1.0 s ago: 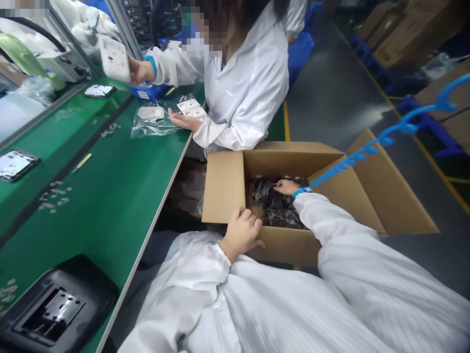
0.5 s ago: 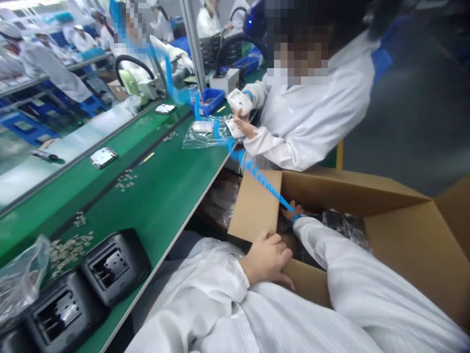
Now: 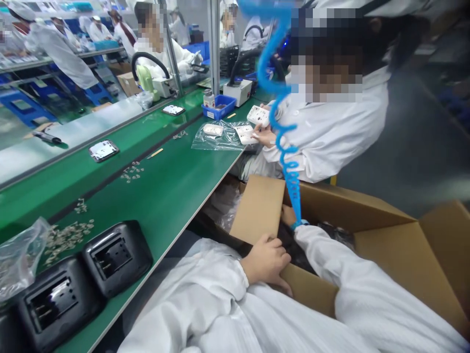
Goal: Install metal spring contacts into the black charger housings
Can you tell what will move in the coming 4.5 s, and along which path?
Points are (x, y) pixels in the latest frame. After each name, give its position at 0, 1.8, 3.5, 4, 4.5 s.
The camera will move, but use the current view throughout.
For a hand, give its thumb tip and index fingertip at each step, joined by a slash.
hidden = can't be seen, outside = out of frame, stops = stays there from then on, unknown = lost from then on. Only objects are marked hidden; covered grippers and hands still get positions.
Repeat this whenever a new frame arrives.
clear plastic wrapping bunch: (332, 234) (317, 225) hidden (337, 273) (328, 237)
right hand: (277, 206)/(280, 206) (316, 210)/(308, 210) unknown

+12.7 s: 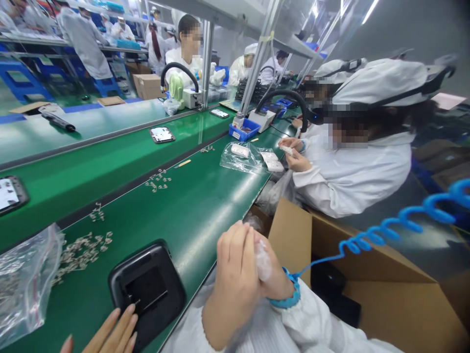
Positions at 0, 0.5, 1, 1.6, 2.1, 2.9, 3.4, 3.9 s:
clear plastic wrapping bunch: (261, 260) (255, 249) (244, 266) (250, 243) (253, 230) stops
right hand: (252, 236)/(243, 240) (265, 228)/(244, 230) (257, 225)/(219, 228) (258, 246)/(255, 246) (257, 215)/(254, 205) unknown

